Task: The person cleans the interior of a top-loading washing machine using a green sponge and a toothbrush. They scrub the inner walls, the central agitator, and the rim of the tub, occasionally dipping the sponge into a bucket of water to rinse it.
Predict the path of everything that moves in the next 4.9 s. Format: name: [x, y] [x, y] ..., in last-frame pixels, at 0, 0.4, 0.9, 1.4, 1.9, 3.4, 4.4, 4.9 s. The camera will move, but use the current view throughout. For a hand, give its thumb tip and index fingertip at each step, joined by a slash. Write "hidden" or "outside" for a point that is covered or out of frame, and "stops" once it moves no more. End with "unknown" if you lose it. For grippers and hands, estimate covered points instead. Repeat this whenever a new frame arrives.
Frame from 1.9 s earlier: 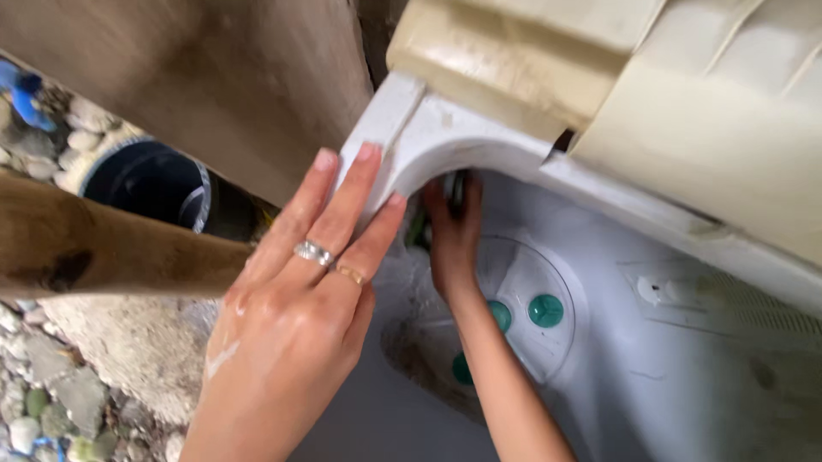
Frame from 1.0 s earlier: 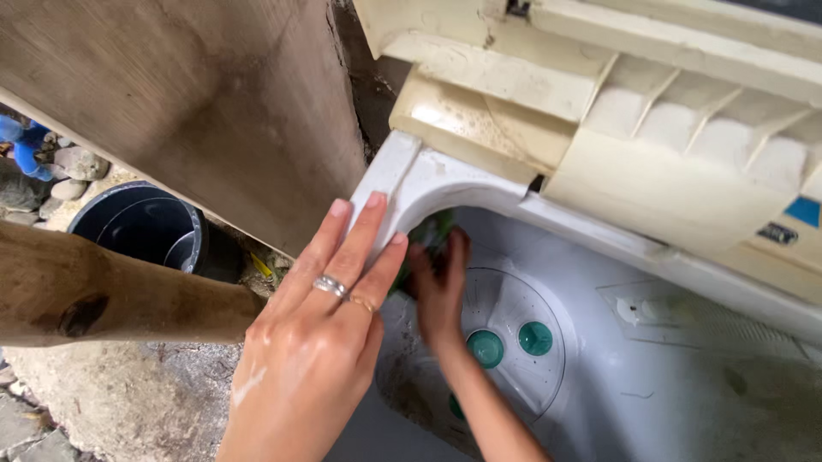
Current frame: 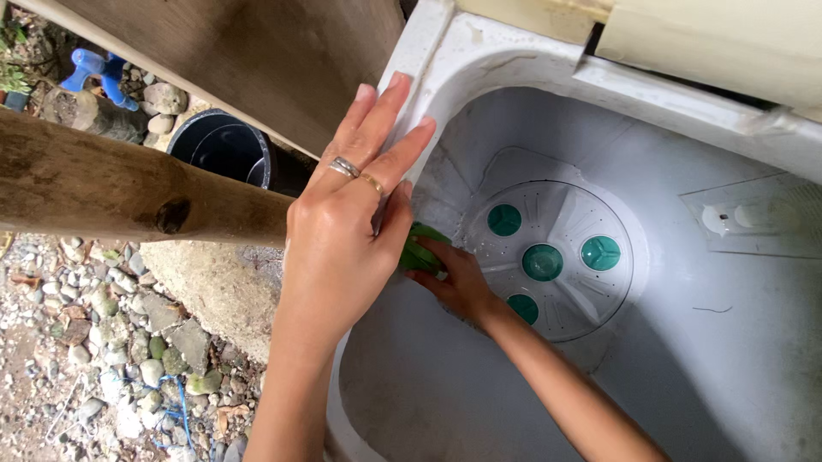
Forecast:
green scrub brush: [423, 249] [420, 255] [414, 258] [407, 261] [399, 281] [401, 294] [379, 313] [365, 335]
left hand: [392, 189]/[430, 129] [394, 186]/[432, 128] [401, 185]/[440, 126] [402, 183]/[441, 126] [412, 180]/[448, 131] [424, 186]/[447, 141] [362, 367]/[335, 298] [316, 376]/[318, 286]
right hand: [409, 275]/[410, 239] [407, 278]/[412, 233] [391, 281]/[390, 260] [388, 284]/[397, 243] [377, 308]/[383, 282] [387, 329]/[386, 320] [372, 336]/[371, 299] [352, 354]/[357, 311]

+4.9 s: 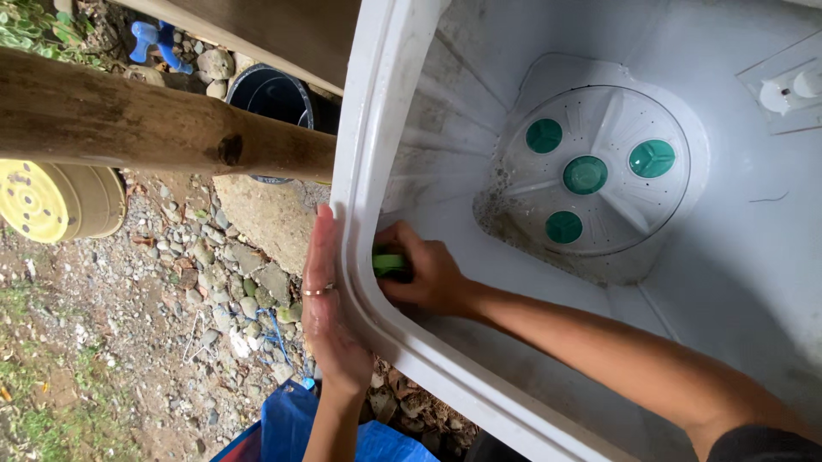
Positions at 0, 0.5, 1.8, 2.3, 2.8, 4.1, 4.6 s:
green scrub brush: [389, 264] [404, 251] [548, 354] [529, 364] [537, 361] [436, 318] [438, 312]
left hand: [314, 292]/[321, 216] [326, 293]/[332, 213] [304, 286]/[310, 213] [303, 281]/[308, 214] [305, 274]/[310, 208] stops
right hand: [377, 282]/[381, 243] [396, 273]/[405, 232] [511, 355]/[523, 323] [489, 363]/[498, 322] [503, 360]/[518, 320] [412, 330]/[408, 290] [421, 329]/[427, 292]

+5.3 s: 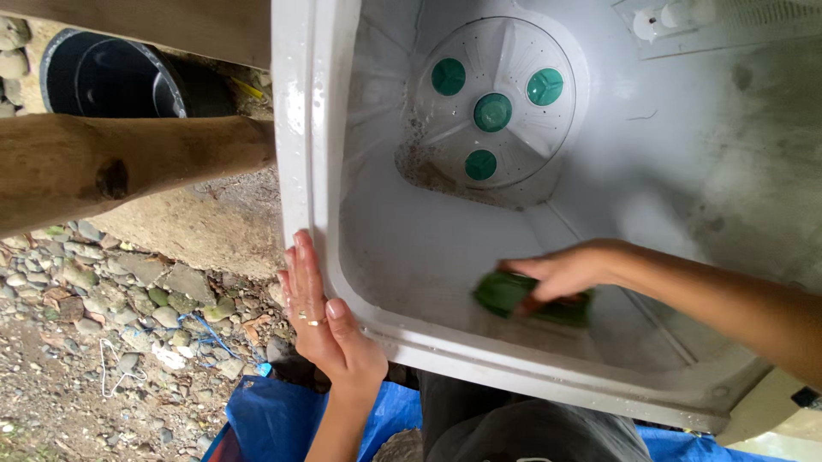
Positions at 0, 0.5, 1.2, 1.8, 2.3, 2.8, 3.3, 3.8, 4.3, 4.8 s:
green scrub brush: [530, 300] [525, 309] [458, 302] [419, 301] [527, 122] [530, 85] [525, 110] [520, 98] [519, 115] [531, 137]
left hand: [330, 301]/[304, 245] [328, 303]/[300, 247] [335, 301]/[311, 246] [342, 304]/[319, 252] [387, 182]/[373, 112] [483, 170]/[486, 119] [460, 143]/[443, 128] [469, 108]/[451, 79] [462, 57]/[444, 22] [447, 61]/[428, 31]
right hand: [499, 320]/[476, 280] [532, 314]/[497, 273] [448, 319]/[422, 290] [419, 320]/[389, 288] [516, 154]/[522, 108] [533, 103]/[537, 61] [526, 134]/[533, 93] [511, 118]/[526, 83] [516, 138]/[529, 97] [534, 157]/[532, 120]

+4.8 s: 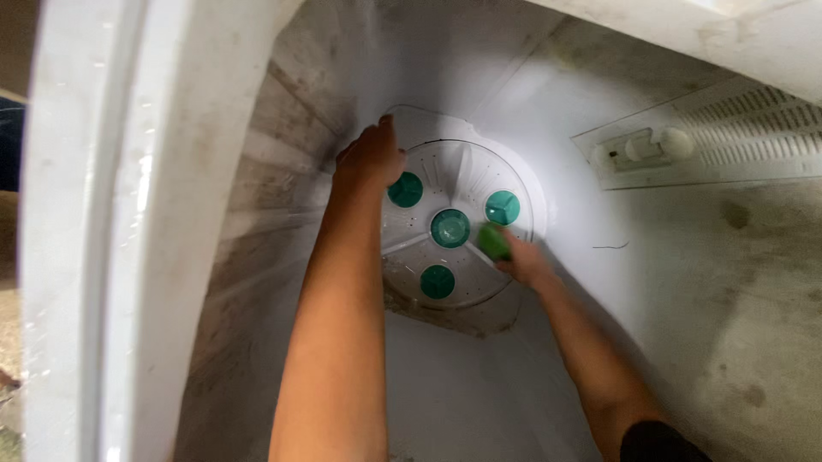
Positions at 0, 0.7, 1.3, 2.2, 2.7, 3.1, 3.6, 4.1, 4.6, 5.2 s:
green scrub brush: [495, 244] [487, 257] [461, 214] [517, 189] [497, 191] [532, 200] [537, 192] [540, 207] [501, 259] [507, 252]
left hand: [399, 153]/[383, 116] [390, 155]/[375, 125] [395, 148]/[377, 124] [386, 157]/[373, 137] [385, 165]/[371, 146] [386, 164]/[373, 145] [386, 166]/[374, 146] [387, 178]/[374, 154] [414, 308]/[431, 242] [397, 338]/[413, 249]
right hand: [496, 267]/[497, 226] [478, 252]/[477, 239] [453, 229]/[474, 208] [510, 195]/[527, 172] [491, 219]/[500, 188] [517, 205]/[537, 188] [533, 209]/[540, 175] [533, 224]/[553, 186] [521, 276]/[508, 240] [516, 269]/[511, 235]

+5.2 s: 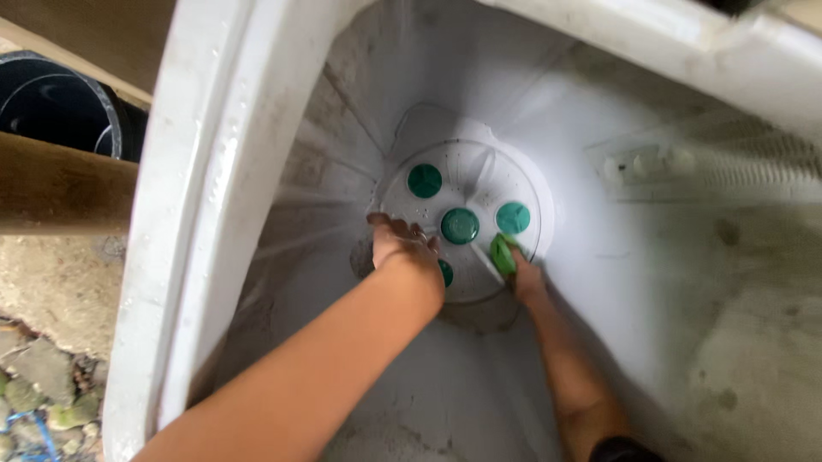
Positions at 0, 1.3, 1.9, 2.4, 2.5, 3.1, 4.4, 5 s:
green scrub brush: [503, 257] [489, 231] [499, 212] [512, 200] [520, 207] [539, 208] [537, 258] [516, 300]
left hand: [415, 312]/[434, 235] [387, 104]/[398, 105] [426, 113]/[436, 115] [426, 112]/[435, 104] [420, 110]/[430, 106] [430, 98]/[437, 96] [414, 98]/[421, 94] [428, 92]/[435, 87]
right hand: [510, 273]/[509, 241] [489, 251]/[494, 211] [492, 229]/[510, 206] [516, 229]/[523, 195] [521, 232]/[531, 201] [530, 230]/[553, 202] [516, 264]/[551, 244] [502, 305]/[520, 296]

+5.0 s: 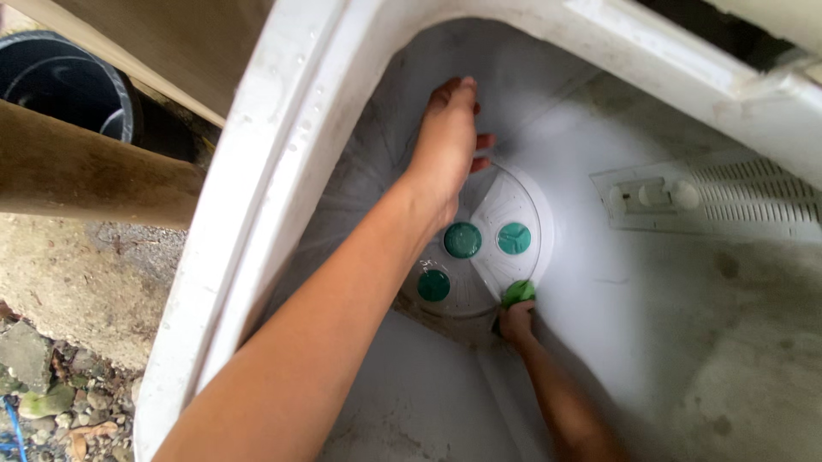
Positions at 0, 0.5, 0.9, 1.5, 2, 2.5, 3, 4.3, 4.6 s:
green scrub brush: [515, 302] [528, 283] [498, 343] [421, 303] [445, 315] [470, 328] [476, 314] [493, 265] [494, 264]
left hand: [467, 84]/[470, 82] [467, 91]/[472, 88] [466, 87]/[468, 83] [463, 95]/[464, 93] [481, 91]/[473, 86] [488, 90]/[484, 83] [474, 80]/[470, 75] stops
right hand: [501, 306]/[519, 299] [521, 284]/[531, 282] [488, 334]/[493, 329] [432, 315]/[422, 303] [456, 325]/[442, 303] [489, 333]/[473, 307] [486, 334]/[477, 302] [487, 276]/[493, 251] [499, 274]/[501, 242]

